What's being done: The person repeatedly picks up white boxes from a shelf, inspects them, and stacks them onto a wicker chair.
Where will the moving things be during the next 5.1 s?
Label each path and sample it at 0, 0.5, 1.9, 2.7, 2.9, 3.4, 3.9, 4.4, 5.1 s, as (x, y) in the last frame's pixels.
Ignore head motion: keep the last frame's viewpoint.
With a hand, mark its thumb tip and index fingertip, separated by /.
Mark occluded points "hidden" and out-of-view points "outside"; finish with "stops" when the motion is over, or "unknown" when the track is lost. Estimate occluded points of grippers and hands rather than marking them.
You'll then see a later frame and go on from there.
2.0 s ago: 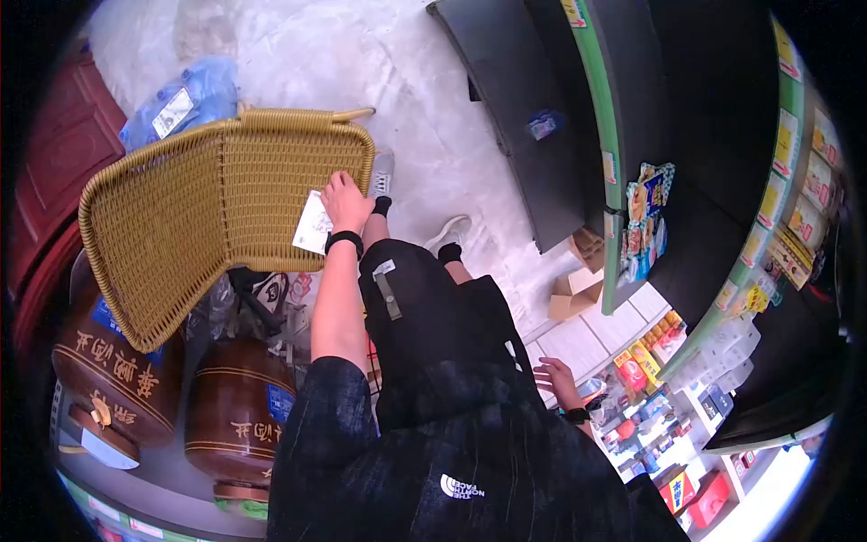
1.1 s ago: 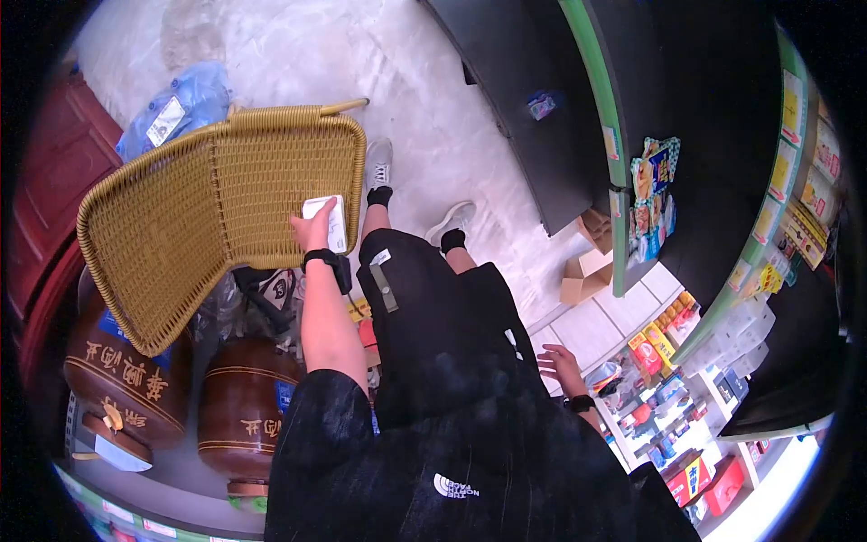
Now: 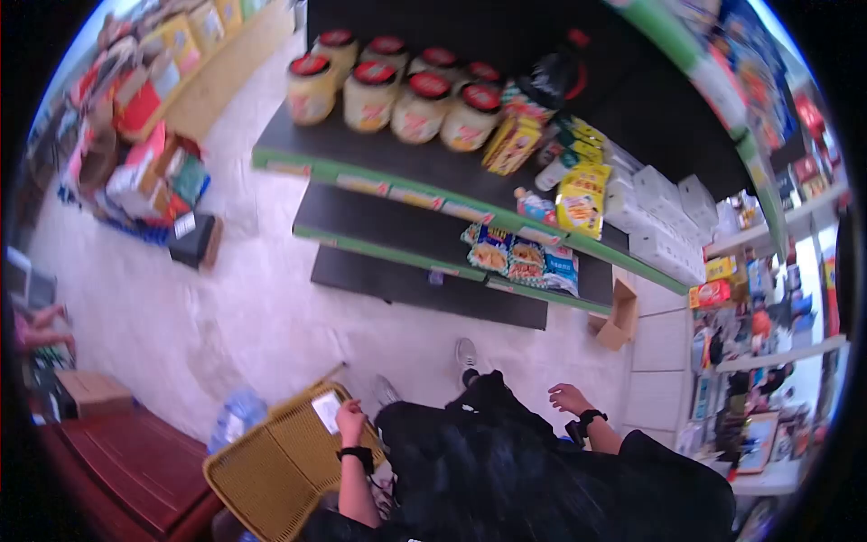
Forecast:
white tissue pack: (650, 247) (650, 247) (650, 247) (585, 300) (539, 327) (392, 464) (368, 455) (354, 438) hidden
left hand: (364, 415)/(358, 403) (509, 310)/(504, 298) (674, 270)/(681, 240) (610, 331)/(579, 293) (568, 364)/(539, 338) (391, 486)/(377, 479) (360, 467)/(365, 470) (351, 454)/(348, 455) (373, 394)/(374, 387)
right hand: (552, 398)/(549, 394) (615, 290)/(612, 281) (685, 274)/(692, 265) (634, 298)/(637, 285) (598, 323)/(598, 314) (411, 452)/(390, 450) (400, 431)/(398, 424) (451, 392)/(450, 387) (557, 371)/(553, 368)

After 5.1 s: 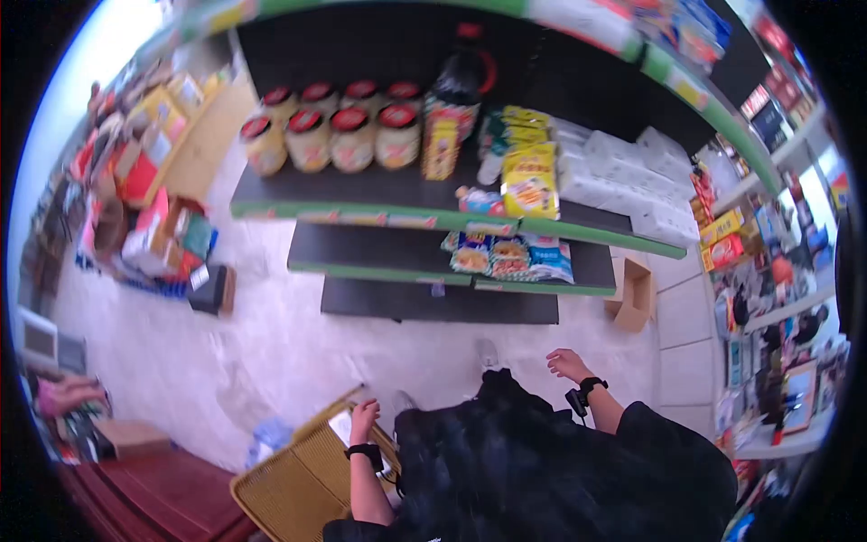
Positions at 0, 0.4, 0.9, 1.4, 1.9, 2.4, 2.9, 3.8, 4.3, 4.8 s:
white tissue pack: (658, 224) (658, 224) (658, 224) (658, 223) (651, 227) (597, 255) (483, 411) (390, 478) (357, 431) (353, 426)
left hand: (375, 406)/(376, 399) (570, 276)/(570, 261) (675, 247)/(671, 217) (676, 239)/(670, 204) (664, 229)/(661, 203) (621, 266)/(596, 238) (505, 448)/(471, 449) (382, 508)/(383, 503) (343, 454)/(343, 459) (339, 443)/(344, 452)
right hand: (552, 362)/(548, 359) (642, 252)/(641, 249) (681, 237)/(688, 225) (680, 234)/(690, 220) (690, 235)/(693, 224) (647, 239)/(637, 221) (530, 405)/(494, 387) (379, 490)/(364, 482) (342, 438)/(333, 427) (335, 438)/(332, 432)

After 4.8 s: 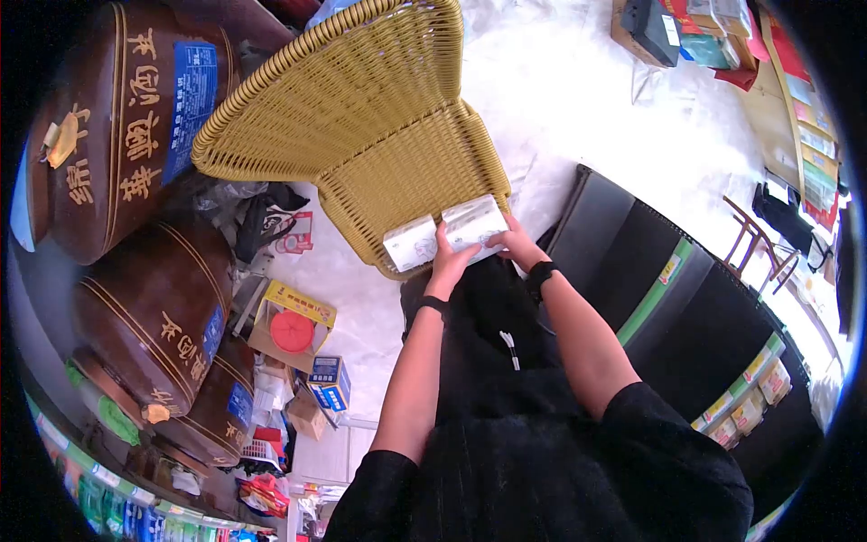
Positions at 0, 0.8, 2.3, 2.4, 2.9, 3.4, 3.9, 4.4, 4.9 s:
white tissue pack: (467, 210) (453, 177) (433, 134) stops
white tissue pack: (410, 244) (410, 244) (410, 244) (410, 244) (446, 228) (457, 226) stops
white tissue pack: (477, 230) (465, 196) (438, 162) (437, 161) (445, 192) (445, 194) (436, 148) (442, 162) (444, 172)
left hand: (479, 244)/(445, 221) (467, 208)/(437, 187) (413, 184)/(382, 172) (403, 214)/(371, 201) (436, 229)/(414, 217) (440, 218)/(427, 210) (424, 157)/(407, 156) (436, 176)/(403, 154) (437, 207)/(412, 198)
right hand: (489, 241)/(488, 217) (479, 211)/(477, 192) (452, 167)/(468, 134) (451, 168)/(469, 133) (455, 202)/(472, 180) (462, 212)/(471, 184) (453, 161)/(473, 137) (458, 169)/(475, 149) (473, 214)/(479, 192)

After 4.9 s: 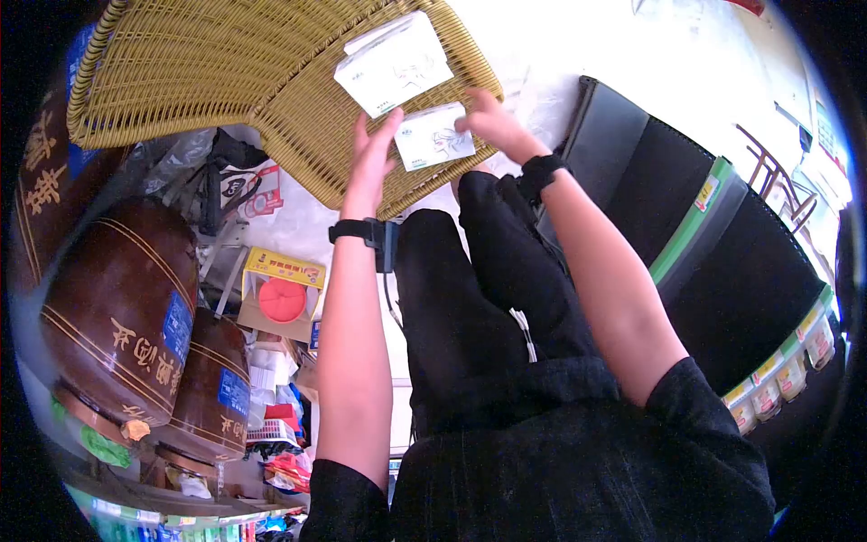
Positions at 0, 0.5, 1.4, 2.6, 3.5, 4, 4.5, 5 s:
white tissue pack: (435, 135) (432, 98) (426, 93) stops
left hand: (398, 113)/(370, 114) (402, 95)/(384, 91) outside outside outside unknown
right hand: (454, 123)/(461, 97) (450, 103)/(458, 73) (540, 348)/(538, 343) (468, 412)/(469, 409) (431, 422)/(430, 419) unknown

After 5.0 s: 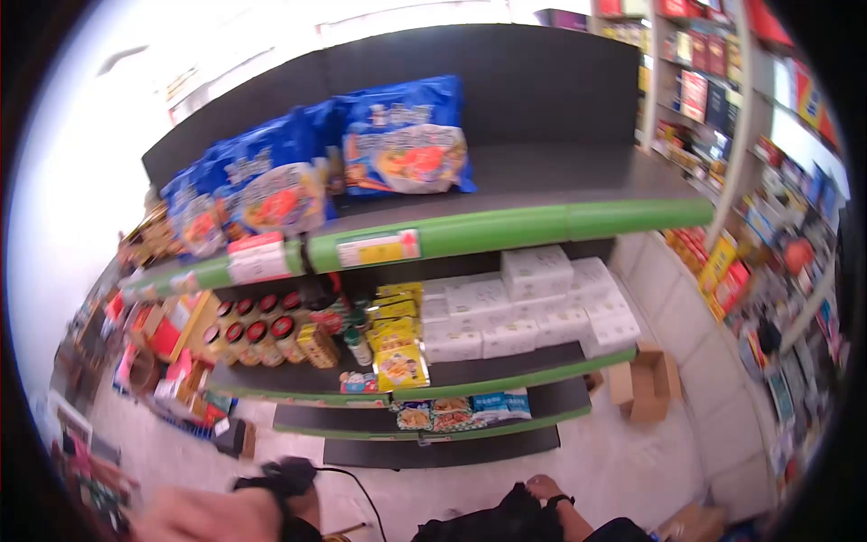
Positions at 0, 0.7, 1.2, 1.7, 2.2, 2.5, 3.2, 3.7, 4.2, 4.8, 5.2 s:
white tissue pack: (612, 329) (612, 329) (615, 328) (603, 334) (445, 430) (312, 537) outside outside stops
left hand: outside (590, 389)/(586, 363) (622, 356)/(599, 331) (607, 354)/(586, 335) (434, 469)/(404, 461) outside outside outside outside outside/(191, 539) unknown
right hand: (527, 488)/(527, 487) (646, 352)/(647, 345) (641, 334)/(636, 329) (636, 335)/(632, 331) (494, 420)/(488, 414) (342, 530)/(330, 519) outside outside outside/(289, 540) (383, 512)/(389, 508) (492, 505)/(494, 504)

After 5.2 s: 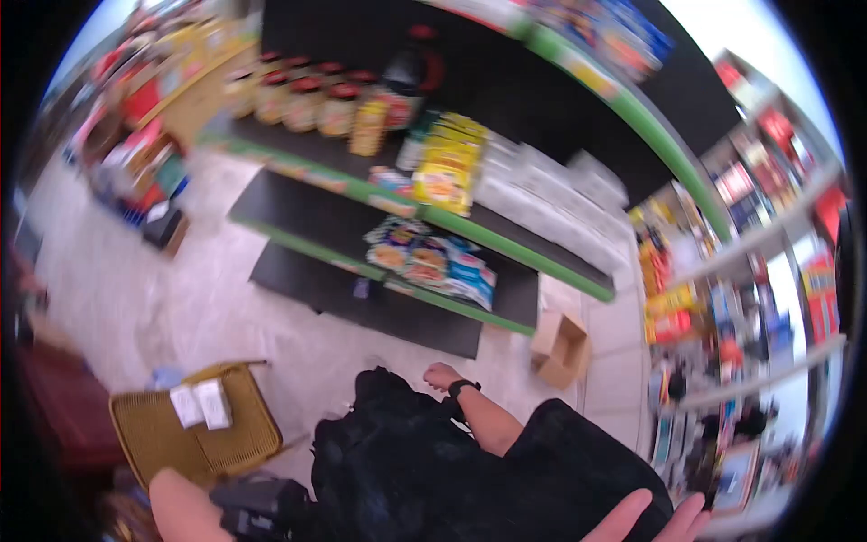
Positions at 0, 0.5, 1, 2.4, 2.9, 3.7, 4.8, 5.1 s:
white tissue pack: (606, 257) (606, 257) (606, 257) (598, 295) (458, 357) (294, 488) (214, 475) (213, 468)
left hand: outside/(705, 525) (611, 292)/(621, 279) (647, 275)/(644, 258) (620, 292)/(615, 274) (473, 390)/(435, 373) (281, 530)/(259, 523) (195, 481)/(198, 488) (188, 472)/(192, 476)
right hand: (440, 377)/(439, 378) (513, 338)/(507, 336) (640, 272)/(640, 263) (621, 295)/(611, 276) (497, 366)/(474, 334) (287, 492)/(266, 470) (188, 453)/(194, 453) (200, 456)/(200, 450)

